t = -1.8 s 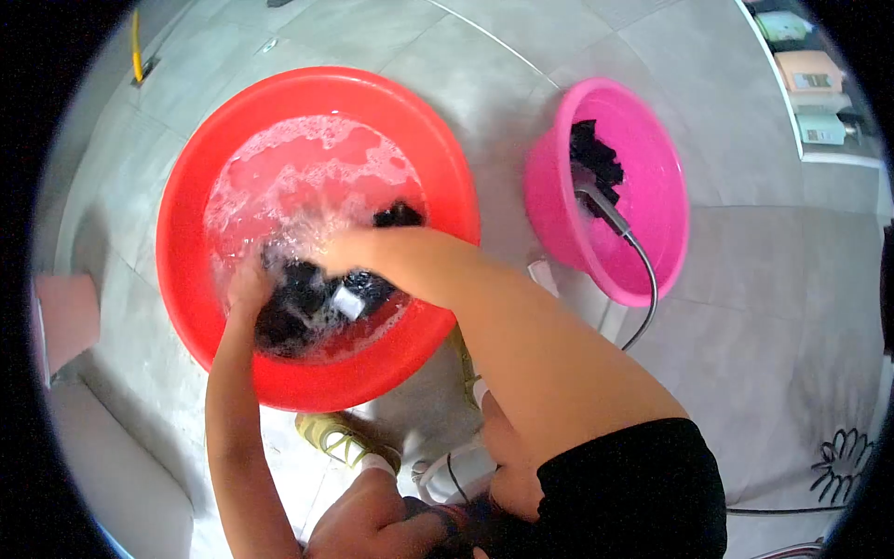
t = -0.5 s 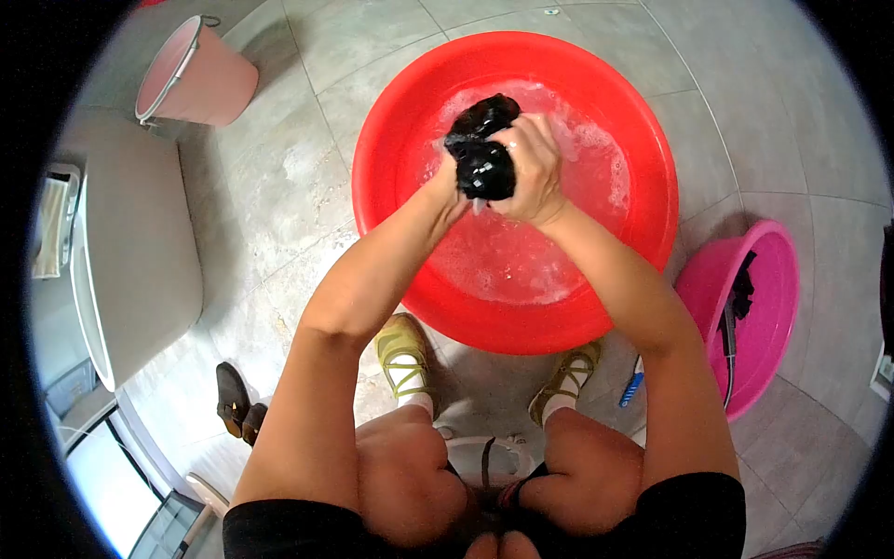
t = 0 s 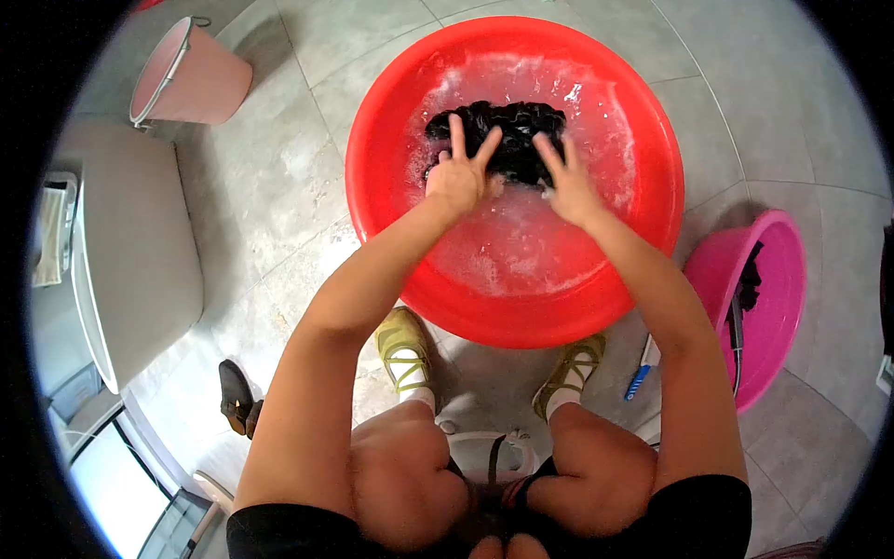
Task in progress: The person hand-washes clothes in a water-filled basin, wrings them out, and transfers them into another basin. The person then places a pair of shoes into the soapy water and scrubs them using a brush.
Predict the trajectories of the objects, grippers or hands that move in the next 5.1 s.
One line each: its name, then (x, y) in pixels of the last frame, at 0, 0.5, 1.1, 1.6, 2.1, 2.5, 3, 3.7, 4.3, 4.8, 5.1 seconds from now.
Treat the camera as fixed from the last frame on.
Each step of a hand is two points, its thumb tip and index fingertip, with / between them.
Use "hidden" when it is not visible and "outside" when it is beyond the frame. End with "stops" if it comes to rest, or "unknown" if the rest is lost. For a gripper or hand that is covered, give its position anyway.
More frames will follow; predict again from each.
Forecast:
black garment: (503, 140) (501, 147) (526, 103) (543, 94) (514, 158) (527, 175) (596, 146) (504, 145) (494, 161) (501, 161) (506, 167)
left hand: (493, 184)/(495, 128) (467, 137)/(438, 129) (419, 59)/(516, 42) (512, 65)/(542, 68) (472, 112)/(450, 108) (484, 184)/(466, 158) (413, 55)/(435, 65) (466, 190)/(484, 160) (475, 238)/(508, 205) (462, 210)/(461, 195) (460, 202)/(457, 192)
right hand: (554, 186)/(540, 137) (556, 191)/(553, 161) (574, 114)/(596, 91) (535, 76)/(553, 69) (564, 160)/(560, 130) (529, 212)/(529, 180) (758, 110)/(716, 94) (527, 185)/(528, 163) (518, 168)/(516, 151) (580, 122)/(580, 122) (499, 185)/(508, 162)

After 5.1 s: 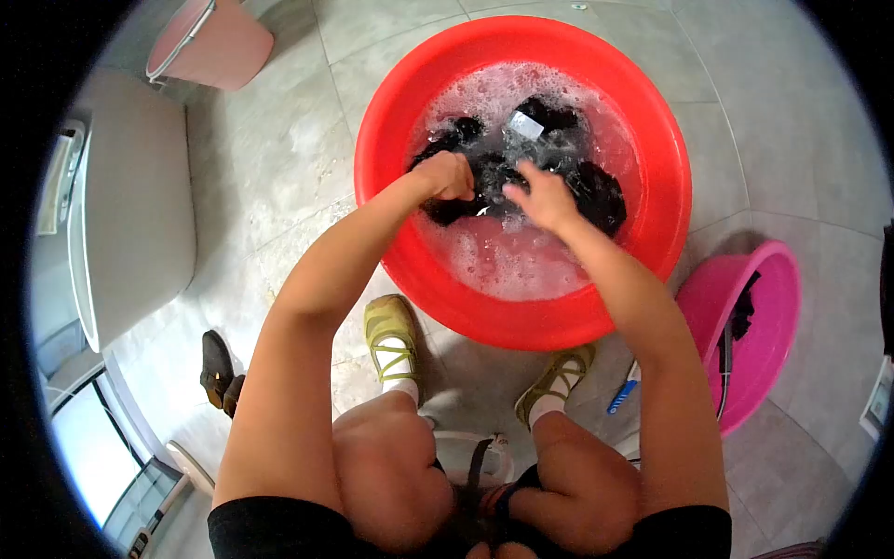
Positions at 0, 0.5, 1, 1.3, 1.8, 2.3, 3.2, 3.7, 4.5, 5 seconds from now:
black garment: (520, 170) (543, 137) (547, 170) (527, 165) (526, 176) (555, 168) (570, 143) (699, 106) (540, 168) (601, 130)
left hand: (469, 199)/(468, 189) (517, 81)/(519, 89) (496, 136)/(512, 128) (498, 183)/(513, 158) (481, 168)/(490, 127) (487, 143)/(501, 121) (493, 139)/(523, 70) (607, 101)/(664, 18) (490, 186)/(503, 143) (613, 131)/(615, 113)
right hand: (510, 187)/(522, 166) (658, 125)/(637, 107) (605, 172)/(605, 142) (563, 218)/(538, 189) (550, 161)/(549, 165) (613, 196)/(601, 141) (657, 180)/(634, 128) (743, 197)/(777, 124) (591, 214)/(589, 183) (666, 151)/(701, 92)

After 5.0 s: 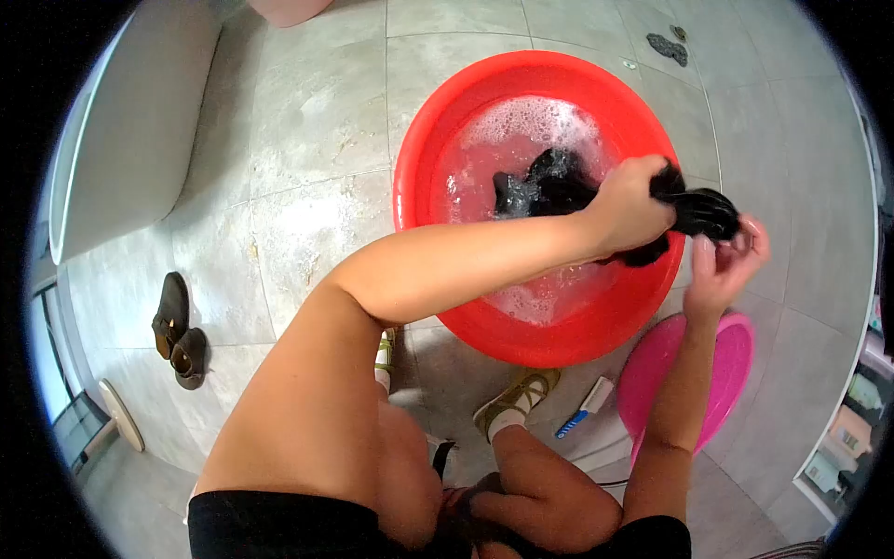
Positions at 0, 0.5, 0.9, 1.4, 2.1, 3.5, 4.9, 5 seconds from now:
black garment: (657, 207) (765, 204) (594, 219) (570, 220) (641, 237) (544, 231) (629, 190) (624, 192)
left hand: (666, 212)/(672, 198) (770, 185)/(780, 146) (549, 213)/(553, 204) (539, 228)/(529, 209) (534, 190)/(510, 197) (541, 185)/(525, 185) (632, 284)/(634, 281) (616, 280)/(619, 275)
right hand: (697, 239)/(739, 208) (654, 223)/(652, 198) (608, 231)/(652, 197) (575, 232)/(581, 210) (706, 264)/(712, 226) (559, 233)/(572, 215) (636, 141)/(629, 149) (622, 142)/(623, 146)

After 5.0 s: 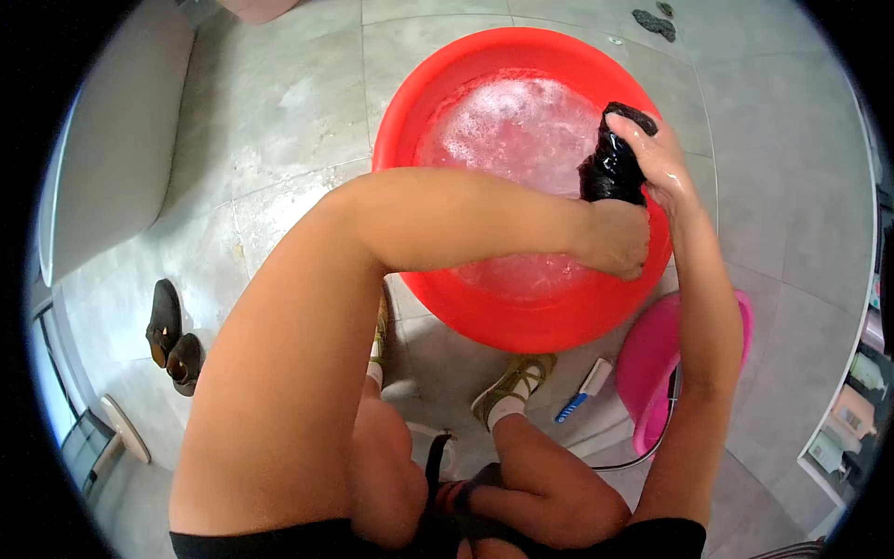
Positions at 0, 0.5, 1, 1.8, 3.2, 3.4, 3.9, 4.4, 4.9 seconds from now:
black garment: (615, 168) (643, 154) (641, 212) (626, 243) (657, 206) (691, 209) (627, 279) (568, 266) (639, 268)
left hand: (610, 259)/(613, 254) (598, 229)/(585, 109) (597, 104)/(619, 129) (633, 347)/(642, 326) (654, 141)/(641, 127) (703, 245)/(683, 157) (614, 360)/(625, 353) (571, 333)/(583, 318) (643, 347)/(667, 359)
right hand: (610, 115)/(611, 120) (692, 151)/(688, 139) (626, 298)/(641, 249) (601, 190)/(597, 198) (688, 253)/(700, 241) (743, 230)/(712, 196) (623, 208)/(629, 238) (567, 190)/(574, 214) (735, 311)/(716, 288)

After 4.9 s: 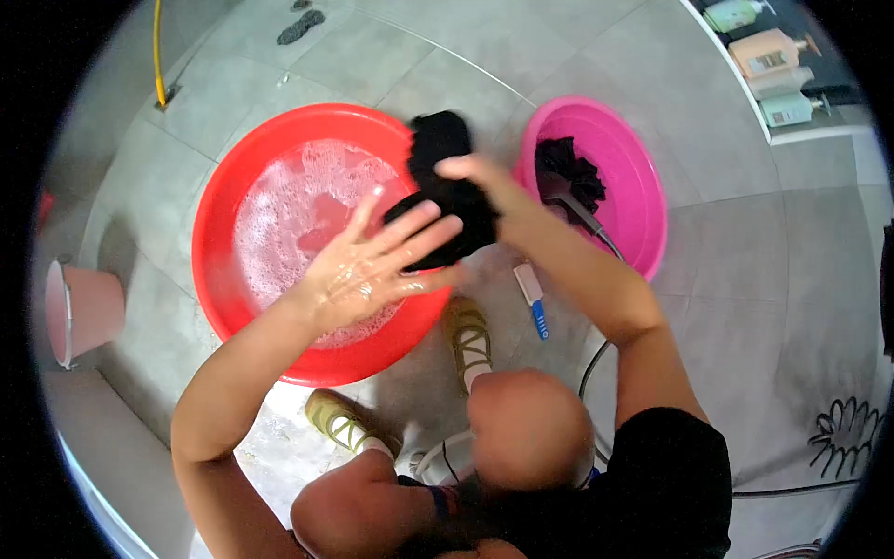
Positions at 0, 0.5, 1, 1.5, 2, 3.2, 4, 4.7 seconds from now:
black garment: (444, 196) (606, 180) (555, 158) stops
white scrub brush with blue handle: (534, 299) (534, 299) (534, 299) (503, 251) (460, 186) (332, 449) (359, 465) (266, 437)
left hand: (404, 283)/(435, 266) (214, 340)/(204, 309) (250, 385)/(233, 364) (271, 440)/(239, 422) (230, 459)/(208, 442) (207, 523)/(189, 509) (232, 539)/(216, 528) (239, 511)/(228, 504)
right hand: (443, 168)/(425, 171) (655, 186)/(642, 176) (545, 273)/(541, 269) (523, 298)/(522, 290) (480, 214)/(468, 192) (338, 437)/(329, 456) (357, 466)/(351, 462) (270, 442)/(273, 430)

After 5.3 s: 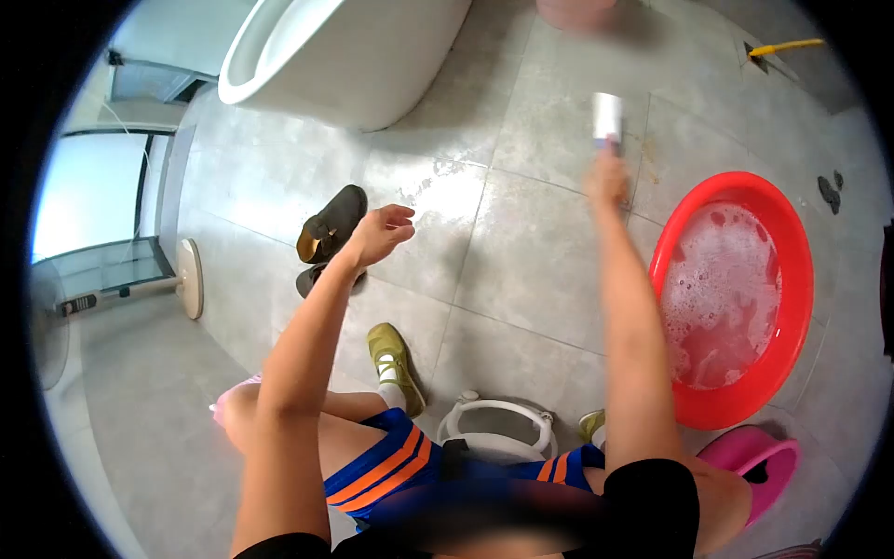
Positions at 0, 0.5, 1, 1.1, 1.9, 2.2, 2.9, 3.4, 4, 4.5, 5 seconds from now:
red plastic basin: (729, 298) (729, 298) (731, 313) (730, 311) (787, 297) (804, 315) stops
white scrub brush with blue handle: (608, 131) (644, 195) (525, 297) (537, 292) (673, 187) (593, 271) (649, 271) (700, 231) (621, 218) (548, 226) (748, 156)
left hand: (410, 231)/(411, 217) (544, 280)/(544, 246) (664, 353)/(649, 326) (659, 348)/(641, 319) (750, 313)/(737, 288) (638, 84)/(631, 68) (531, 47)/(548, 26) (531, 74)/(526, 62) (581, 236)/(606, 183) (598, 203)/(632, 154) (637, 141)/(672, 103)
right hand: (593, 155)/(608, 143) (620, 224)/(628, 203) (536, 318)/(531, 295) (554, 316)/(544, 293) (682, 221)/(681, 198) (619, 290)/(611, 280) (679, 306)/(654, 281) (709, 267)/(708, 246) (652, 255)/(645, 234) (575, 249)/(563, 234) (741, 177)/(738, 191)

